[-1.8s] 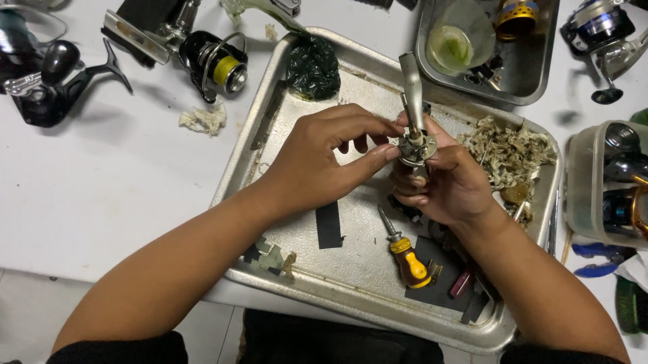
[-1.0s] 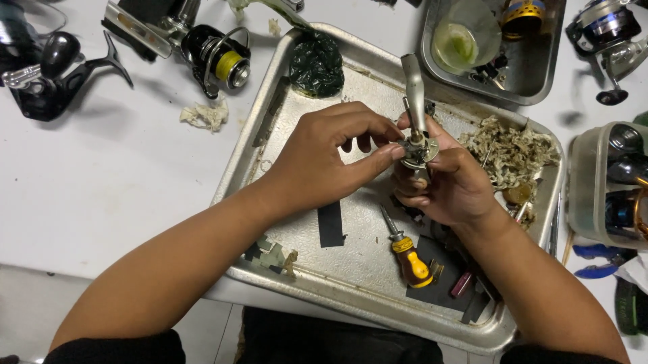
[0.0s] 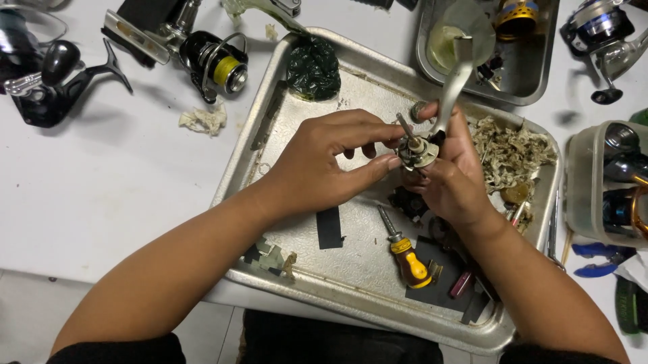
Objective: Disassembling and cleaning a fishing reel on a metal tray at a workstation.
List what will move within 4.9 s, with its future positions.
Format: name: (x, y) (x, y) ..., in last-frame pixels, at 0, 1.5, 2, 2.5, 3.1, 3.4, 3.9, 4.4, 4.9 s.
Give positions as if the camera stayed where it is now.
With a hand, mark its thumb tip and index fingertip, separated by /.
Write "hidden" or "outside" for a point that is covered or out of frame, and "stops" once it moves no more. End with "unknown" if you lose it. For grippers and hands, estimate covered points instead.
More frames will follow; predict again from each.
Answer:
silver fishing reel body with shaft: (420, 152) (395, 131) (393, 136) (398, 144) (395, 145) (397, 145) (399, 149) stops
left hand: (398, 166)/(407, 134) (398, 152)/(407, 80) (387, 136)/(408, 87) (393, 148)/(418, 116) (393, 150)/(418, 118) (394, 151)/(418, 117) (390, 157)/(419, 127) (392, 161)/(418, 131) (392, 160)/(420, 132)
right hand: (421, 165)/(422, 119) (383, 164)/(391, 137) (405, 170)/(402, 148) (409, 161)/(420, 133) (408, 165)/(414, 140) (413, 170)/(419, 149) (411, 173)/(423, 154) (405, 179)/(416, 153) (407, 178)/(416, 158)

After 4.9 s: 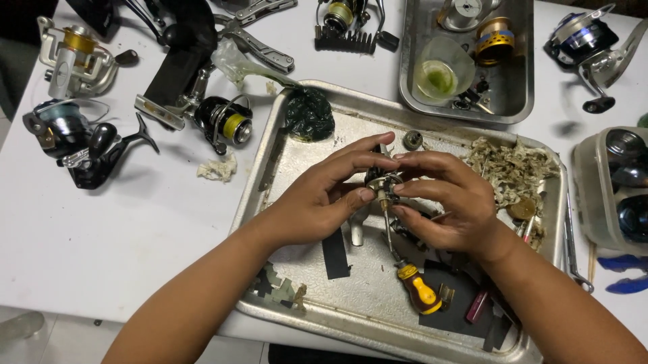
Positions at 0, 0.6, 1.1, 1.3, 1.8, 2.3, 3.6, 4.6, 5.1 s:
left hand: (373, 192)/(396, 165) (369, 198)/(388, 186) (360, 203)/(391, 190) (357, 205)/(392, 190) (360, 202)/(386, 194) (361, 206)/(383, 197) (366, 200)/(376, 186) (371, 197)/(376, 173) (370, 196)/(390, 154)
right hand: (395, 206)/(399, 188) (398, 207)/(399, 187) (399, 209)/(399, 190) (399, 209)/(402, 190) (398, 211)/(401, 193) (395, 215)/(401, 195) (403, 220)/(401, 206) (407, 203)/(405, 191) (401, 194)/(401, 181)

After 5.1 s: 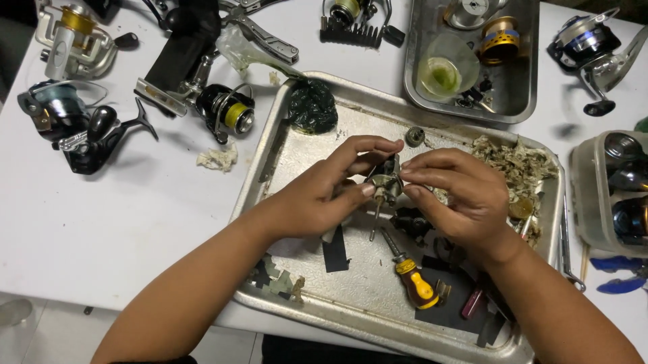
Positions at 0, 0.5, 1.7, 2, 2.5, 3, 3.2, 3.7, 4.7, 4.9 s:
silver fishing reel body with shaft: (384, 180) (377, 193) (371, 166) (370, 171) (376, 175) stops
left hand: (375, 188)/(395, 147) (367, 173)/(383, 125) (386, 189)/(401, 140) (387, 194)/(405, 145) (392, 202)/(404, 138) (390, 200)/(401, 134) (389, 200)/(399, 132) (389, 203)/(401, 136) (387, 212)/(392, 126) (380, 201)/(379, 110)
right hand: (404, 188)/(405, 175) (384, 209)/(394, 179) (386, 190)/(390, 177) (396, 186)/(400, 179) (392, 186)/(394, 181) (393, 188)/(394, 181) (389, 188)/(393, 183) (387, 189)/(393, 184) (401, 189)/(398, 153) (385, 211)/(388, 153)

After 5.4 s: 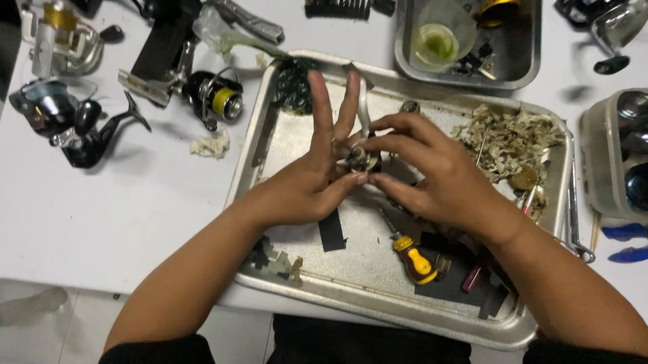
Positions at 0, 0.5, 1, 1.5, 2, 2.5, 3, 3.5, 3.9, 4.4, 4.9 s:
silver fishing reel body with shaft: (362, 156) (373, 169) (353, 181) (378, 175) stops
small soiled paper scrap: hidden hidden hidden hidden hidden hidden hidden (551, 146) (522, 140) (513, 142) (509, 149)
left hand: (368, 176)/(316, 84) (282, 156)/(194, 45) (192, 136)/(196, 67) (180, 157)/(209, 55) (238, 76)/(301, 15) (153, 74)/(243, 32) (182, 74)/(272, 47) (471, 164)/(490, 103) (513, 145)/(516, 141) (515, 161)/(523, 153) (507, 158)/(512, 150)
right hand: (371, 184)/(364, 145) (367, 192)/(364, 161) (358, 197)/(350, 171) (633, 122)/outside (574, 157)/(571, 132) (544, 153)/(537, 142) (563, 151)/(553, 116) (556, 142)/(545, 152) (535, 148)/(542, 142) (519, 152)/(526, 150) (506, 155)/(519, 157)

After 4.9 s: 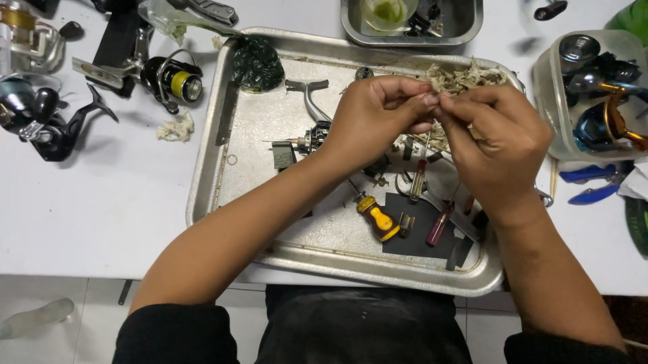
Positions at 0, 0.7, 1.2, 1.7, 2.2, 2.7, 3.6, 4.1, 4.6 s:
small soiled paper scrap: (436, 95) (412, 111) (449, 79) (441, 86) (418, 119) (442, 80) hidden hidden hidden
white tissue: (637, 182) (637, 182) (637, 182) (637, 182) (637, 182) (637, 182) (637, 182) outside (453, 109)
left hand: (436, 103)/(442, 97) (399, 71)/(449, 80) (368, 77)/(440, 78) (369, 78)/(432, 70) (373, 89)/(432, 73) (418, 117)/(431, 94) (231, 141)/(217, 81) (198, 152)/(183, 104) (271, 124)/(329, 96)
right hand: (434, 101)/(444, 101) (420, 117)/(429, 106) (454, 90)/(457, 84) (447, 94)/(450, 86) (434, 114)/(438, 111) (446, 94)/(449, 87) (477, 121)/(476, 88) outside (496, 149)/(498, 122)

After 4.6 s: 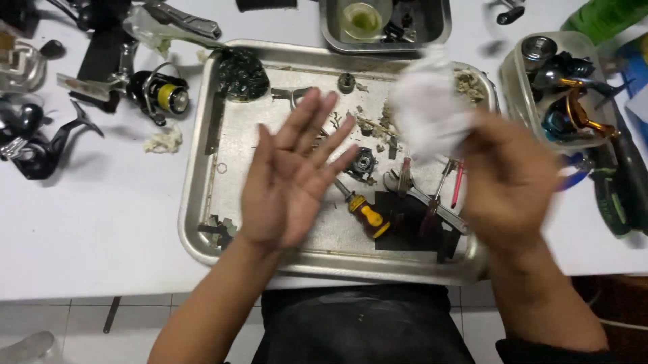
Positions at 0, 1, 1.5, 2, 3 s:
white tissue: (429, 106) (190, 158) (209, 161) (295, 165) (605, 147)
left hand: (258, 128)/(312, 100) (187, 130)/(217, 146) (220, 141)/(257, 154) (284, 129)/(303, 84) (58, 186)/(85, 132)
right hand: (472, 142)/(470, 116) (416, 158)/(415, 111) (439, 114)/(398, 90) (358, 157)/(351, 150) (615, 145)/(618, 141)

